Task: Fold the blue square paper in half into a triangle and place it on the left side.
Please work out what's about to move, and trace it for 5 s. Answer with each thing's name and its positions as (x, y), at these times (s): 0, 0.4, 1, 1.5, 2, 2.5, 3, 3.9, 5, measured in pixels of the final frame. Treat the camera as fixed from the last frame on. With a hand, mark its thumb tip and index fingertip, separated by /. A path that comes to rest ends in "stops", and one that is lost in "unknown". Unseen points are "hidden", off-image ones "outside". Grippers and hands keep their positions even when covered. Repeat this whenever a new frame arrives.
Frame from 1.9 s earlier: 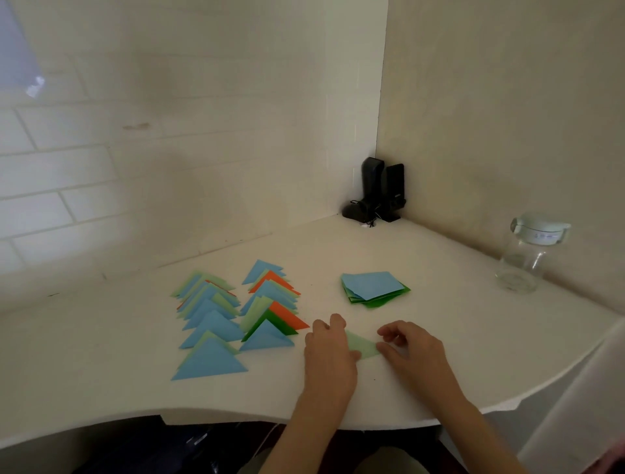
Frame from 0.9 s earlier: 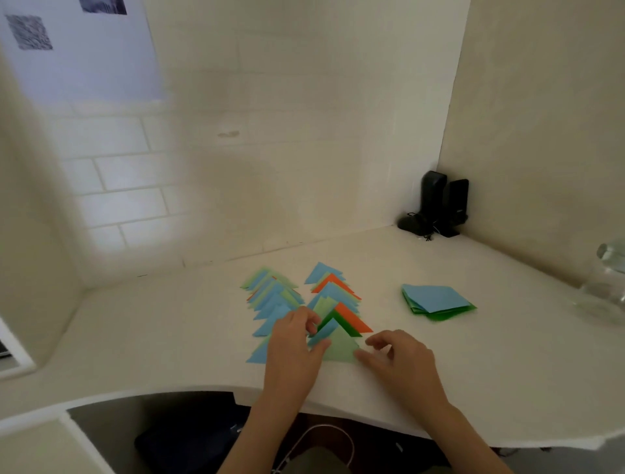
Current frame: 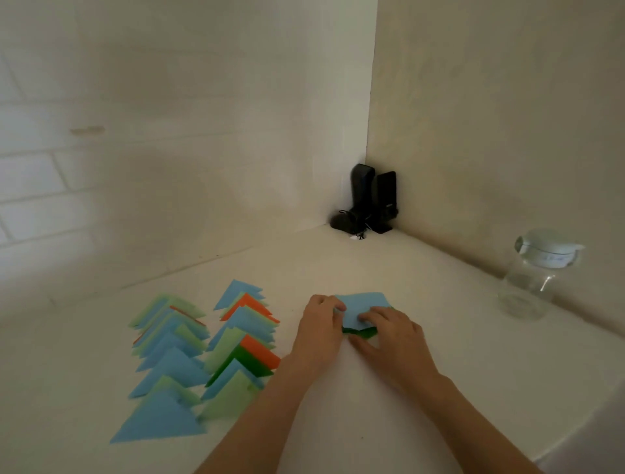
blue paper: (362, 308) (425, 314) (432, 310) (376, 338) (365, 352) (361, 354) (360, 356) stops
left hand: (336, 310)/(341, 304) (396, 319)/(404, 313) (355, 337)/(377, 330) (336, 356)/(346, 319) (354, 368)/(348, 370) (342, 373)/(351, 358) (335, 380)/(352, 352) (349, 366)/(350, 362) (341, 364)/(351, 367)
right hand: (351, 331)/(359, 311) (420, 340)/(423, 321) (425, 330)/(422, 324) (373, 356)/(382, 356) (361, 371)/(369, 380) (367, 375)/(368, 363) (363, 369)/(368, 375) (366, 376)/(368, 375) (392, 366)/(374, 352)

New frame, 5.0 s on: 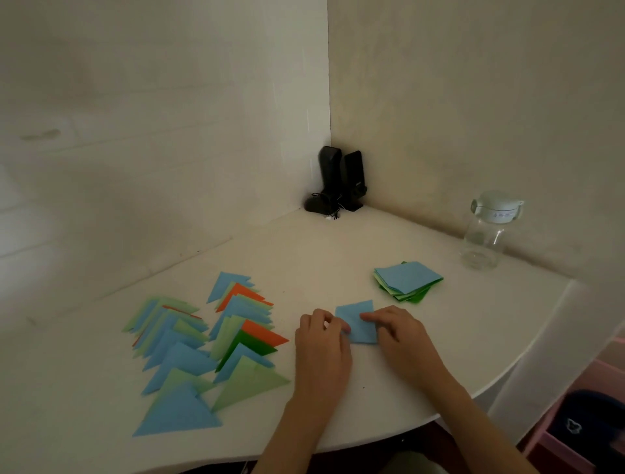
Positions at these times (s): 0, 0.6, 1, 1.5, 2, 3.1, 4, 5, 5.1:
blue paper: (355, 323) (349, 319) (346, 323) (346, 324) (350, 323) (305, 272) stops
blue paper: (408, 277) (408, 277) (408, 277) (408, 277) (408, 277) (402, 274) (369, 307) (363, 308) (362, 308)
left hand: (336, 330)/(345, 332) (343, 335)/(346, 330) (334, 325)/(327, 332) (326, 327)/(325, 315) (347, 322)/(335, 306) (293, 265)/(287, 259) (358, 335)/(361, 324) stops
right hand: (380, 324)/(363, 316) (367, 331)/(363, 306) (360, 324)/(371, 327) (355, 319)/(365, 307) (364, 322)/(366, 316) (396, 301)/(398, 299) (364, 328)/(369, 333) (365, 334)/(370, 324) (367, 335)/(369, 324)

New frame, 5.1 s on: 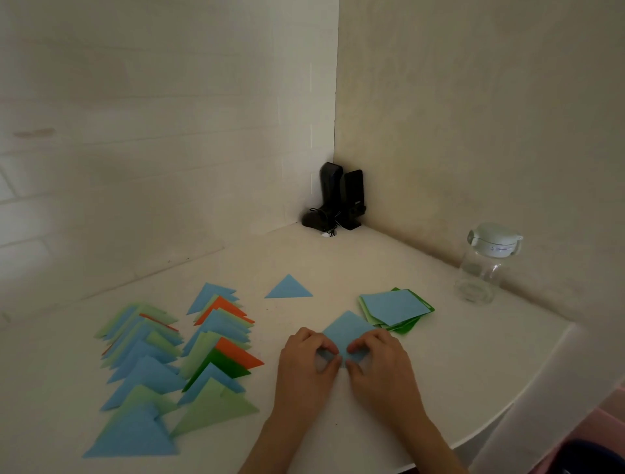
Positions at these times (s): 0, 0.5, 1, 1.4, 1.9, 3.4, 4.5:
blue paper: (345, 336) (341, 339) (342, 341) (333, 338) (334, 339) (337, 351) (328, 354)
left hand: (339, 359)/(336, 352) (302, 365)/(325, 342) (333, 358)/(334, 358) (336, 354)/(331, 359) (333, 354)/(313, 362) (323, 366)/(328, 365) (297, 350)/(300, 351)
right hand: (347, 366)/(351, 354) (342, 359)/(348, 361) (349, 358)/(353, 360) (346, 359)/(350, 362) (344, 357)/(357, 363) (346, 361)/(349, 340) (352, 350)/(355, 346)

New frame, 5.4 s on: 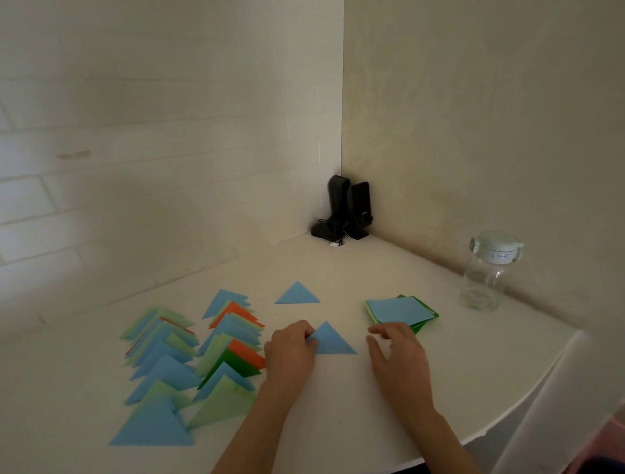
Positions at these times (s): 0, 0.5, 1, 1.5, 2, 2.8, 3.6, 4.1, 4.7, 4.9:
blue paper: (327, 341) (301, 299) stops
blue paper: (400, 311) (395, 308) (399, 306) (395, 306) (353, 343) (349, 343) (348, 345) (331, 346) stops
left hand: (310, 331)/(311, 336) (289, 292)/(290, 289) (283, 293)/(278, 284) (341, 339)/(343, 316) (341, 364)/(342, 360) (341, 363)/(339, 359) (333, 359)/(339, 362) (332, 356)/(334, 352) (332, 361)/(323, 345) (319, 359)/(320, 346)
right hand: (369, 338)/(370, 331) (389, 323)/(387, 322) (396, 332)/(399, 326) (392, 320)/(393, 323) (347, 364)/(350, 366) (348, 366)/(349, 349) (351, 362)/(354, 364) (347, 363)/(354, 367) (341, 363)/(354, 367) (344, 362)/(354, 360)

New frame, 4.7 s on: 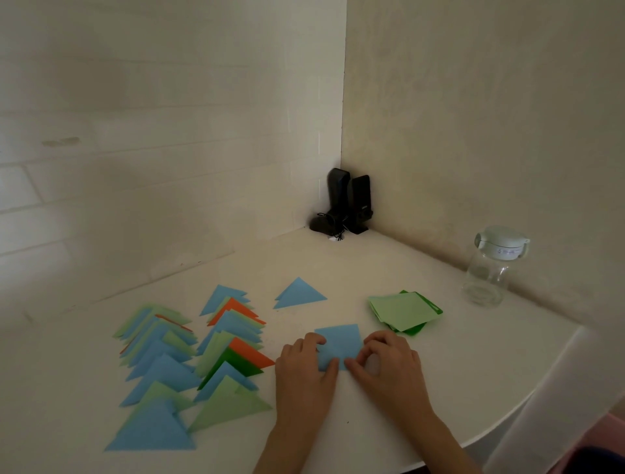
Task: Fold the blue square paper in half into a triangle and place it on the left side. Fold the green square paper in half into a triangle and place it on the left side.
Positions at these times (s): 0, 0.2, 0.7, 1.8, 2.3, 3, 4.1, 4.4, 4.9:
blue paper: (338, 346) (338, 346) (342, 347) (336, 352) (338, 354) (338, 356) (308, 300) stops
light green paper: (403, 311) (403, 311) (403, 311) (403, 311) (403, 311) (403, 311) (400, 305) (403, 307) (371, 350)
left hand: (337, 359)/(327, 343) (323, 357)/(325, 344) (313, 356)/(329, 348) (321, 361)/(315, 364) (333, 348)/(315, 351) (318, 342)/(317, 332) (292, 291)/(293, 291) (297, 301)/(296, 287) (343, 379)/(355, 362)
right hand: (346, 361)/(360, 365) (349, 360)/(360, 359) (369, 355)/(353, 343) (352, 356)/(358, 360) (345, 354)/(360, 359) (359, 354)/(358, 345) (393, 325)/(395, 321) (398, 325)/(403, 322) (356, 377)/(356, 382)

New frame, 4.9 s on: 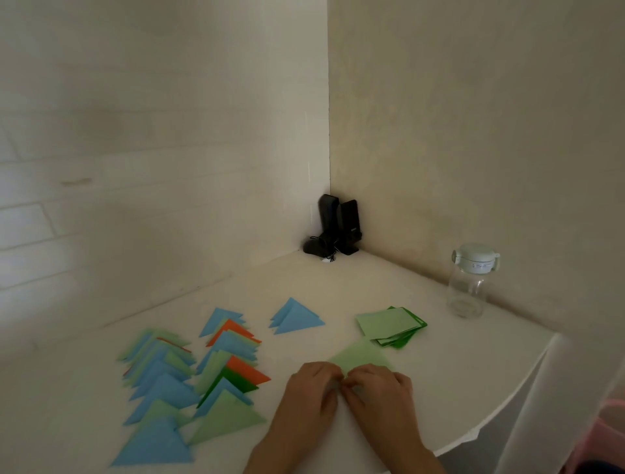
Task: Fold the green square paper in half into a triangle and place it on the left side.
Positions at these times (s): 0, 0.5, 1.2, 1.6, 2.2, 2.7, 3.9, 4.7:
light green paper: (358, 362) (353, 359) (351, 363) (350, 362) (332, 364) (334, 367) (345, 370) (332, 371)
left hand: (334, 391)/(344, 374) (343, 379)/(335, 383) (332, 383)/(339, 371) (327, 395)/(342, 371) (337, 376)/(340, 381) (338, 379)/(321, 369) (372, 402)/(345, 397) (323, 387)/(315, 381)
right hand: (345, 387)/(346, 393) (346, 382)/(354, 387) (354, 384)/(351, 379) (349, 383)/(352, 385) (354, 389)/(348, 386) (342, 382)/(354, 389) (370, 375)/(348, 367) (350, 373)/(356, 378)

